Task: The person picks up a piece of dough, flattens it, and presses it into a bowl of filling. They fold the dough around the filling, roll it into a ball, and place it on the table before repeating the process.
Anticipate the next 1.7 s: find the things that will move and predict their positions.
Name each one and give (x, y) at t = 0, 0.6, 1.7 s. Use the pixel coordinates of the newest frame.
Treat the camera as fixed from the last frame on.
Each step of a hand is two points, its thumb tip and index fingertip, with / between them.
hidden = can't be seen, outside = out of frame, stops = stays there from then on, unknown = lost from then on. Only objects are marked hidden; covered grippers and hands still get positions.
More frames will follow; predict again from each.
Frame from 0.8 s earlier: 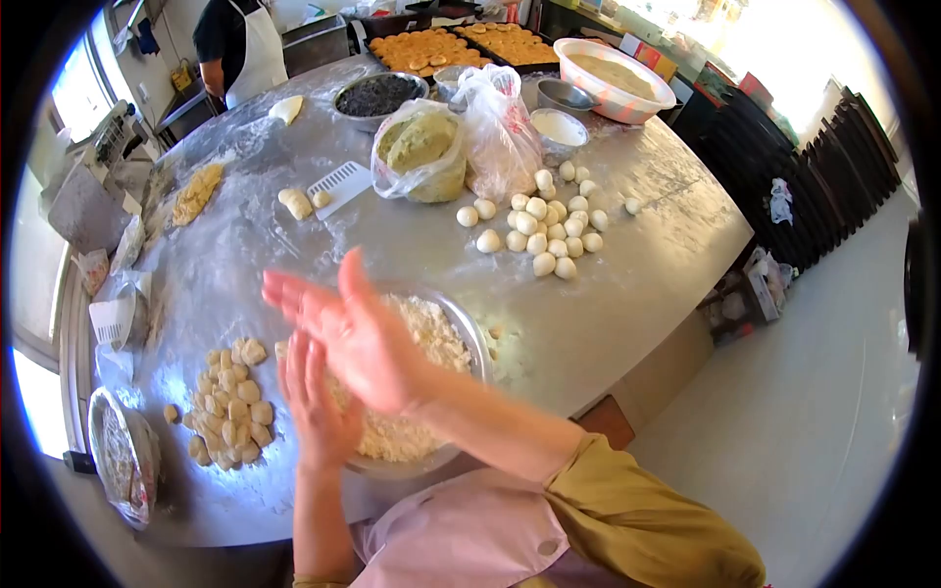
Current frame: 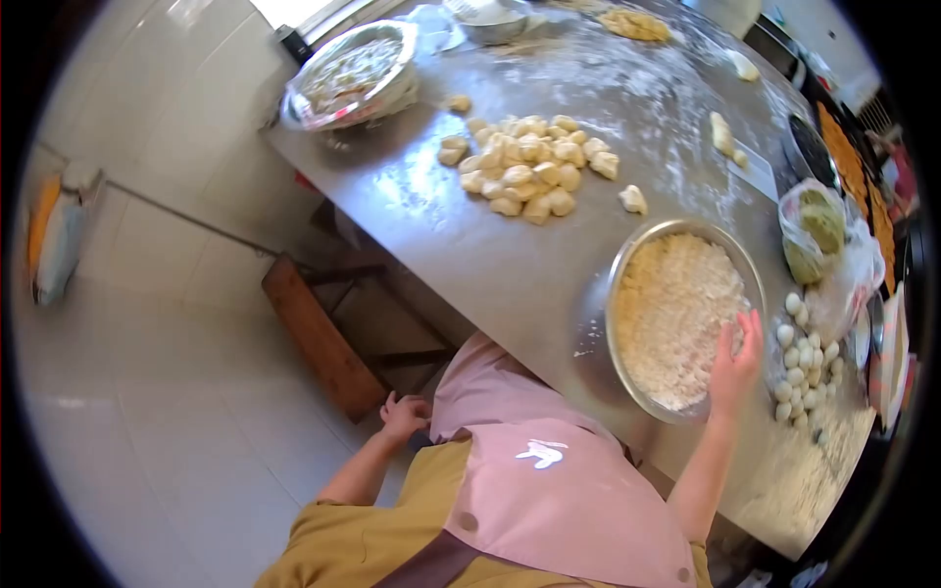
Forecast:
left hand: (433, 423)/(429, 414) (450, 403)/(443, 407) (443, 431)/(448, 403)

